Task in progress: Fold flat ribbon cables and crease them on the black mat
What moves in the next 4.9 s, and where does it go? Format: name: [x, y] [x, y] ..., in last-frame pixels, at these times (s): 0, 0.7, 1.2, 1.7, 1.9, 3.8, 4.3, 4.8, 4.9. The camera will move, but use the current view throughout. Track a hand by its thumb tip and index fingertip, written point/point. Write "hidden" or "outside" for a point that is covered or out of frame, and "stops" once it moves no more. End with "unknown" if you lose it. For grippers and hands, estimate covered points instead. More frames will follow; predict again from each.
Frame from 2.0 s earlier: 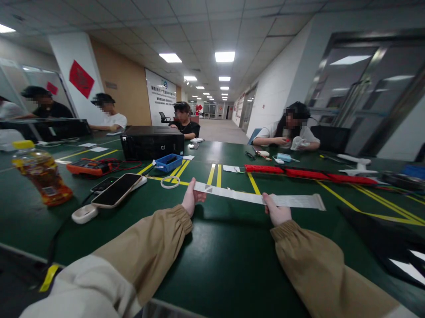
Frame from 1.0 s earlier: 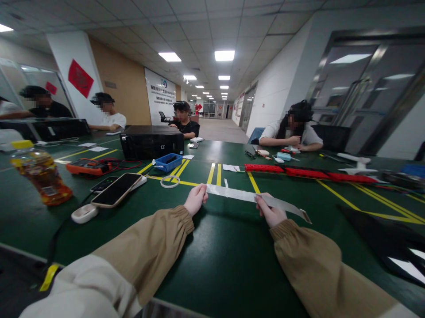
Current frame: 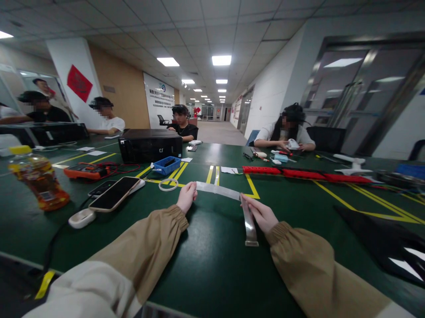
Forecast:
white flat ribbon cable: [239, 196] [241, 210] [241, 210] [241, 211] [241, 211] [248, 220] [250, 222] stops
glossy black mat: [386, 246] [386, 246] [386, 246] [386, 246] [386, 246] hidden [375, 223] [276, 200] [266, 205]
left hand: [198, 182]/[196, 191] [210, 198]/[211, 198] [219, 214]/[217, 204] [220, 214]/[217, 204] [221, 214]/[217, 204] [223, 220]/[219, 210] [224, 221]/[223, 209] stops
right hand: [249, 205]/[240, 196] [242, 210]/[248, 218] [243, 209]/[253, 220] stops

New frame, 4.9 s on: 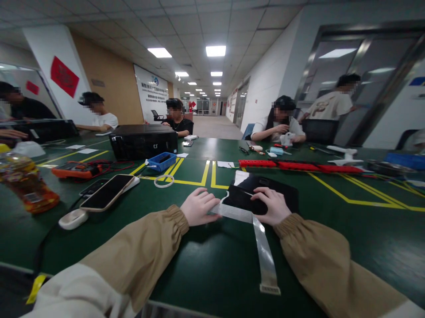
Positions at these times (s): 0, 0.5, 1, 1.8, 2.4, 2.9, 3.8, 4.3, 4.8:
white flat ribbon cable: [249, 216] [254, 222] [253, 225] [253, 234] [248, 230] stops
glossy black mat: [262, 198] [245, 210] stops
left hand: [222, 215]/[220, 203] [225, 222]/[222, 210] [225, 224]/[221, 213] [226, 226]/[224, 215] [227, 224]/[226, 212] [227, 225]/[227, 214] [226, 225]/[227, 220] [221, 229]/[225, 228] [221, 229]/[224, 228]
right hand: [252, 212]/[253, 200] [241, 232]/[239, 215] [247, 212]/[244, 202] [235, 214]/[227, 205] [233, 214]/[228, 202] [232, 207]/[225, 203] stops

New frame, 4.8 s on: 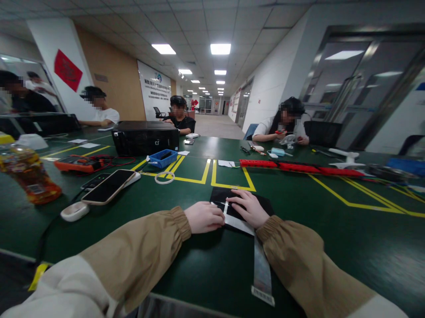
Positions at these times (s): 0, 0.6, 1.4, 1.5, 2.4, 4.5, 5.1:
white flat ribbon cable: [250, 229] [251, 229] [251, 228] [251, 229] [251, 228] [336, 211] [342, 214]
glossy black mat: [243, 208] [243, 209] [242, 209] [242, 208] [243, 208] [379, 226] [372, 227]
left hand: [220, 227]/[223, 225] [221, 226]/[222, 226] [221, 226]/[223, 226] [222, 229]/[224, 228] [223, 230]/[226, 229] [224, 231]/[228, 230] [218, 230]/[215, 233]
right hand: [233, 204]/[227, 200] [240, 200]/[235, 197] [244, 198]/[238, 199] [243, 199]/[239, 199] [244, 197]/[240, 198] [342, 194]/[342, 193] [222, 229]/[215, 223]

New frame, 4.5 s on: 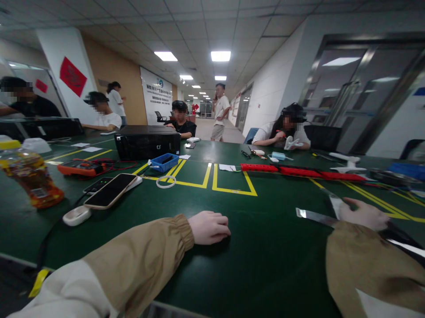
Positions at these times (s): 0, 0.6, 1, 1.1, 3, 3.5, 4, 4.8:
white flat ribbon cable: [337, 216] [344, 220] [344, 220] [344, 220] [335, 217] [327, 213] [328, 213] [341, 214]
glossy black mat: [382, 231] [370, 231] stops
left hand: [225, 236]/[229, 235] [220, 236]/[216, 239] [218, 234]/[216, 237] stops
right hand: [343, 199]/[343, 198] [224, 235]/[216, 229] [224, 233]/[216, 227] [224, 233]/[217, 227] [335, 215]/[337, 215] [326, 207]/[327, 208] [329, 208]/[329, 201] [344, 211]/[355, 203]

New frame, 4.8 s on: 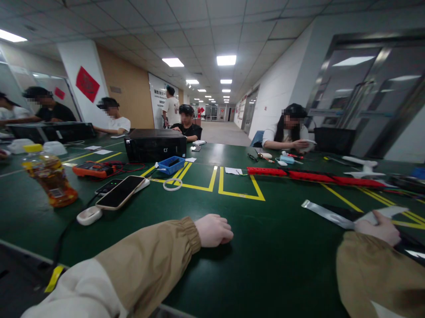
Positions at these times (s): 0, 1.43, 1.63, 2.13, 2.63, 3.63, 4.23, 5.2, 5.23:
white flat ribbon cable: [359, 223] [342, 185] [296, 179] [250, 215] [256, 209] [251, 208] [252, 193] [263, 192] [264, 192]
left hand: [224, 237]/[222, 242] [223, 234]/[226, 243] [229, 228]/[236, 225] [229, 212]/[225, 223] [210, 187]/[212, 200] [215, 192]/[218, 205] [210, 188]/[218, 201] stops
right hand: [362, 220]/[374, 211] [337, 188]/[317, 200] [301, 185]/[288, 203] [255, 215]/[256, 216] [256, 212]/[256, 203] [259, 208]/[260, 201] [256, 209]/[262, 190] [266, 207]/[262, 195] [268, 205]/[264, 195]

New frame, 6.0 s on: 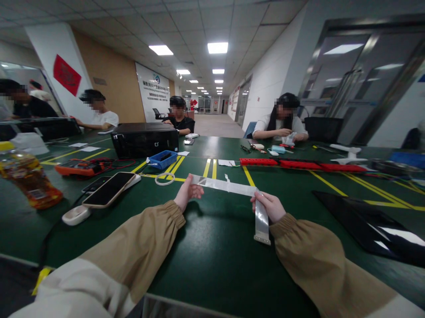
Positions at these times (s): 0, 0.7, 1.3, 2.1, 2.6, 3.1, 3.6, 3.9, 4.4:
white flat ribbon cable: [251, 192] [248, 196] [243, 206] [246, 211] [247, 211] [247, 209] [247, 214] [248, 216] [251, 221]
glossy black mat: [369, 226] [369, 226] [369, 226] [373, 222] [366, 215] [290, 184] [242, 202] [242, 208] [242, 208]
left hand: [191, 171]/[204, 185] [209, 194]/[208, 192] [217, 211]/[215, 200] [218, 211]/[218, 201] [218, 211]/[220, 194] [217, 209]/[221, 189] [217, 209]/[220, 187] [219, 213]/[224, 196] [220, 217]/[225, 204]
right hand: [254, 192]/[252, 201] [250, 195]/[247, 205] [255, 197]/[254, 200] [327, 202]/[359, 209] [320, 196]/[345, 197] [267, 196]/[272, 184] [234, 228]/[237, 211] [234, 233]/[235, 214] [238, 215]/[229, 204]

